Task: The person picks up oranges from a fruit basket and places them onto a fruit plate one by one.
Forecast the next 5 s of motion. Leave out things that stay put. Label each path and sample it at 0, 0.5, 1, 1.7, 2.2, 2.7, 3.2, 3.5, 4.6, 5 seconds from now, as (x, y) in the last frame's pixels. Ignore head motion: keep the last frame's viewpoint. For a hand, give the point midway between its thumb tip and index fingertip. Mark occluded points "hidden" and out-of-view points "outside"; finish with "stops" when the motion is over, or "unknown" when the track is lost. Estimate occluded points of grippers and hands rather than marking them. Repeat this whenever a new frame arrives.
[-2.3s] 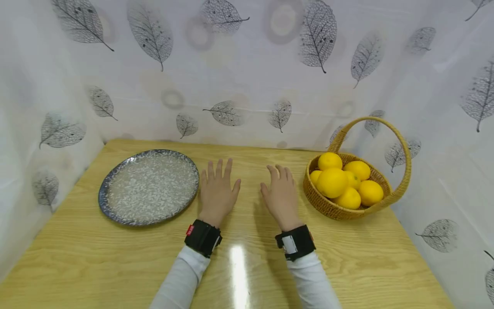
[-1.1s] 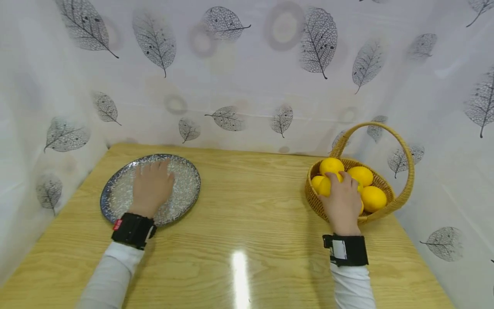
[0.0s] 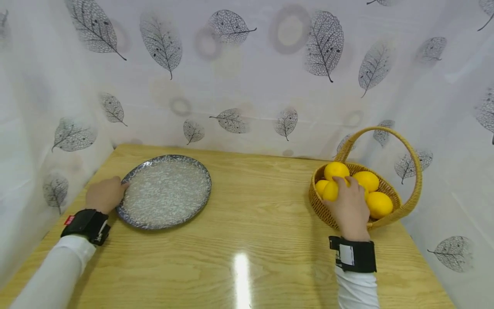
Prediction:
speckled plate with dark blue rim: (163, 192) (206, 196) (233, 204) (255, 213) (255, 213) (251, 214) stops
yellow orange: (338, 191) (338, 192) (339, 192) (338, 191) (337, 191) (336, 190) (331, 186) (313, 176) (249, 174) (246, 176)
left hand: (121, 190) (166, 190) (194, 191) (215, 197) (218, 193) (213, 198) stops
right hand: (329, 190) (330, 190) (330, 191) (330, 191) (330, 192) (330, 191) (326, 185) (308, 174) (243, 171) (241, 174)

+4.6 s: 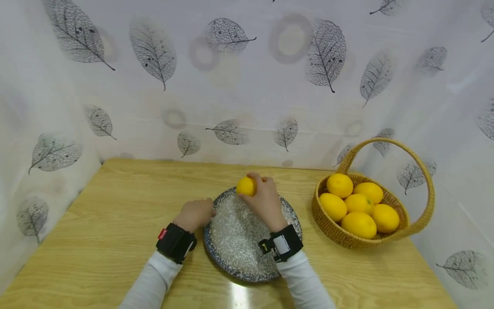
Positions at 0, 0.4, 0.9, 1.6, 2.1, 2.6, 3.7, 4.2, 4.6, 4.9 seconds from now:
right hand: (243, 185) (241, 188) (241, 189) (240, 189) (241, 189) (243, 187) (279, 175) (305, 178) (321, 188) (339, 201)

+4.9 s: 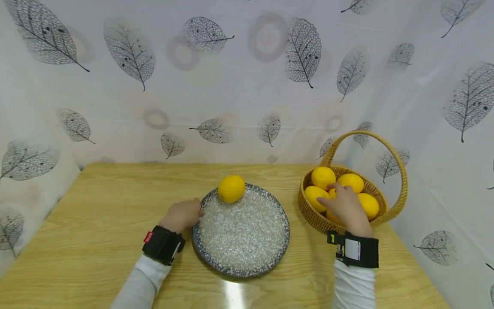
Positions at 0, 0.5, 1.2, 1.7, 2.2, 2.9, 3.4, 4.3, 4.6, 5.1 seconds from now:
yellow orange: (342, 214) (342, 214) (341, 215) (342, 213) (343, 213) (344, 209) (343, 202) (340, 193) (337, 190) (325, 182)
right hand: (323, 193) (337, 205) (334, 209) (336, 207) (337, 207) (338, 203) (341, 195) (336, 187) (333, 183) (321, 178)

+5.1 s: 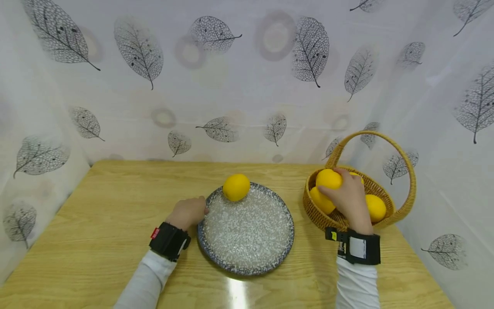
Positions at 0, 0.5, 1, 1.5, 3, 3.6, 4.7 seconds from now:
yellow orange: (331, 182) (320, 180) (303, 180) (291, 181) (265, 187) (261, 189) (260, 188)
right hand: (327, 178) (317, 175) (299, 177) (288, 180) (261, 187) (257, 190) (260, 186)

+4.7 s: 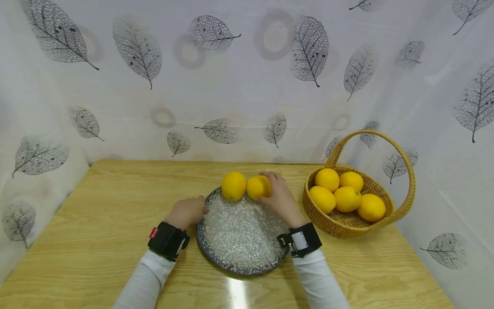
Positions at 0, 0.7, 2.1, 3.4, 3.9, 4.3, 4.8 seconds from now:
right hand: (259, 186) (286, 175) (316, 189) (312, 194) (312, 194) (312, 191) (312, 188)

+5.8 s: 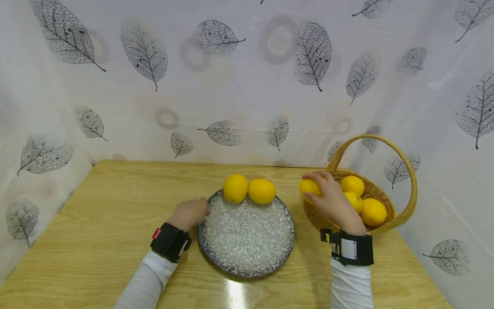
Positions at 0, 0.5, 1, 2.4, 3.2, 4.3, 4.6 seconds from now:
yellow orange: (313, 191) (305, 194) (292, 201) (279, 212) stops
right hand: (305, 185) (297, 188) (284, 196) (274, 204) (275, 203) (309, 183) (329, 184)

